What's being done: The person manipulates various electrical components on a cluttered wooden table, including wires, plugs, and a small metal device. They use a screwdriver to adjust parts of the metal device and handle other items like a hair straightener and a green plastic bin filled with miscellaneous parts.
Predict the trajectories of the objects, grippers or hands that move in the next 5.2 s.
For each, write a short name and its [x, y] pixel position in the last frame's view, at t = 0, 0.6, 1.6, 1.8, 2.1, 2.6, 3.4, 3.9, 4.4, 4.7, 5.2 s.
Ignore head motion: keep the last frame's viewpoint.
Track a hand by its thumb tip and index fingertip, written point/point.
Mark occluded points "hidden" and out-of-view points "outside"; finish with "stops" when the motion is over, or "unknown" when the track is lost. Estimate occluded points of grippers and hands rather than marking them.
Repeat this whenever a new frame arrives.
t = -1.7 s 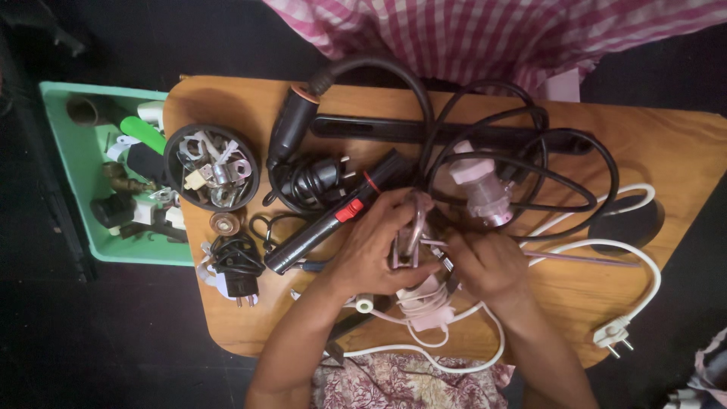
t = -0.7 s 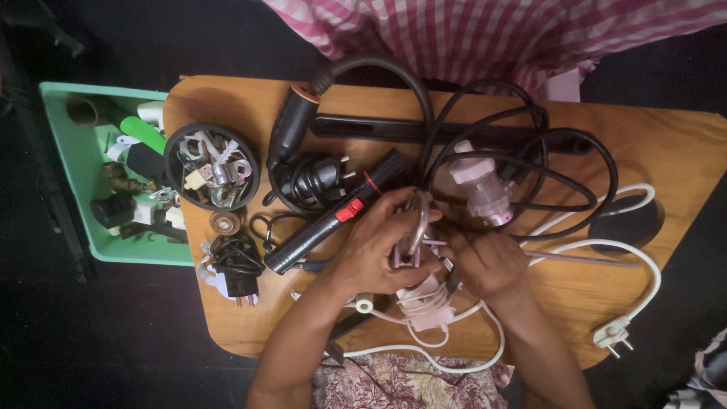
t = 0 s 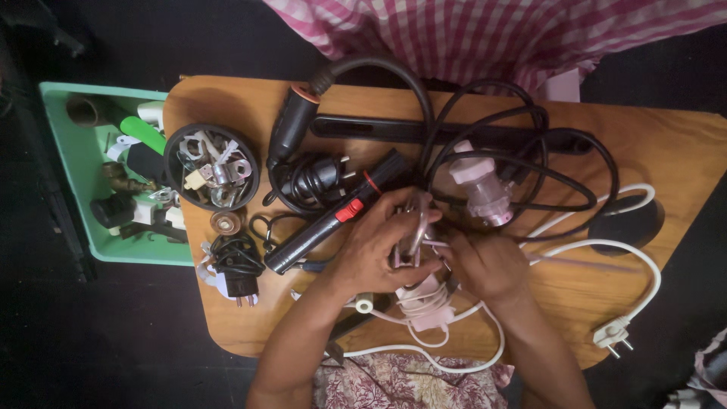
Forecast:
silver metal padlock: [412, 236] [393, 250] [404, 238] [403, 240] [406, 241] [407, 249] [403, 257] [401, 254] [402, 251] [403, 258] [400, 249]
long thin metal rod: [532, 257] [547, 298] [554, 247] [552, 244] [555, 251] [558, 265] [559, 291] [545, 287] [541, 290] [535, 282] [547, 299]
left hand: [436, 266]/[430, 215] [420, 272]/[417, 223] [432, 271]/[409, 197] [430, 271]/[405, 192] [431, 275]/[414, 192] [433, 291]/[414, 191] [422, 283]/[420, 217] [423, 279]/[415, 213] [424, 277]/[416, 206] [423, 286]/[420, 214] [420, 284]/[403, 206]
right hand: [442, 247]/[452, 232] [455, 273]/[454, 250] [456, 244]/[466, 237] [460, 240]/[465, 233] [463, 242]/[467, 234] [469, 247]/[472, 247] [461, 277]/[467, 257] [462, 274]/[469, 262] [458, 265]/[464, 251] [452, 274]/[456, 251] [451, 274]/[474, 257]

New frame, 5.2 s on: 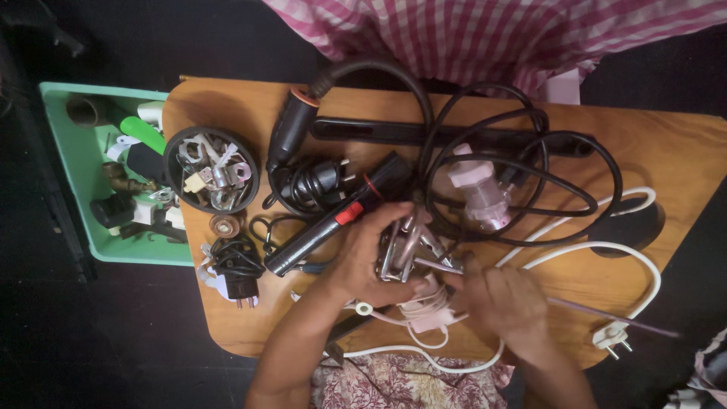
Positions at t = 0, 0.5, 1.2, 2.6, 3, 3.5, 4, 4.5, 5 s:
silver metal padlock: [401, 249] [403, 255] [369, 250] [398, 265] [388, 248] [401, 255] [398, 247] [392, 248] [402, 269]
long thin metal rod: [548, 299] [552, 290] [549, 300] [536, 312] [553, 325] [556, 333] [557, 324] [554, 322] [545, 304]
left hand: [420, 284]/[404, 205] [416, 286]/[417, 207] [342, 271]/[375, 201] [408, 298]/[425, 236] [391, 284]/[407, 211] [416, 279]/[426, 221] [425, 283]/[423, 202] [419, 272]/[410, 208] [425, 280]/[430, 240]
right hand: [451, 273]/[475, 257] [453, 275]/[474, 256] [460, 285]/[456, 276] [463, 317]/[452, 286] [481, 318]/[465, 285] [449, 286]/[441, 262] [447, 271]/[455, 258] [449, 283]/[449, 265] [444, 293]/[446, 276]

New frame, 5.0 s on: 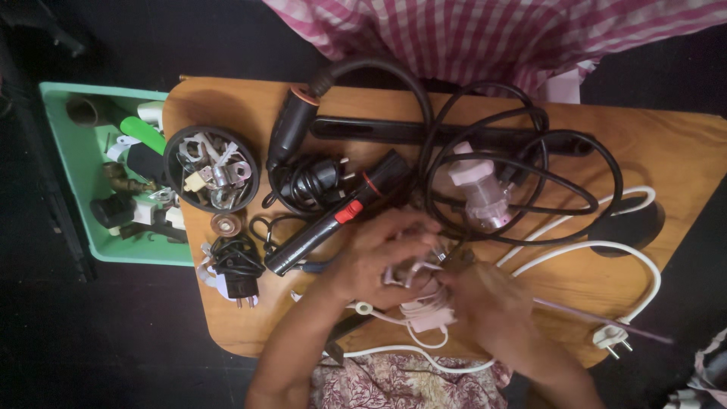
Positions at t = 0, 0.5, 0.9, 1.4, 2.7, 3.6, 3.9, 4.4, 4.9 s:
silver metal padlock: [402, 268] [385, 242] [402, 268] [391, 252] [393, 263] [388, 259] [412, 277] [391, 244] [406, 265]
long thin metal rod: [545, 303] [557, 315] [545, 304] [554, 319] [557, 325] [551, 317] [534, 296] [557, 321] [533, 297]
left hand: [425, 279]/[430, 239] [411, 268]/[399, 201] [426, 286]/[430, 238] [421, 280]/[390, 219] [420, 287]/[419, 232] [415, 280]/[411, 224] [432, 294]/[439, 247] [413, 280]/[410, 204] [431, 290]/[427, 232]
right hand: [444, 292]/[447, 275] [461, 274]/[462, 266] [453, 292]/[452, 278] [457, 277]/[466, 263] [453, 294]/[449, 274] [444, 287]/[451, 271] [452, 279]/[453, 268] [450, 275]/[458, 266] [444, 292]/[450, 267]

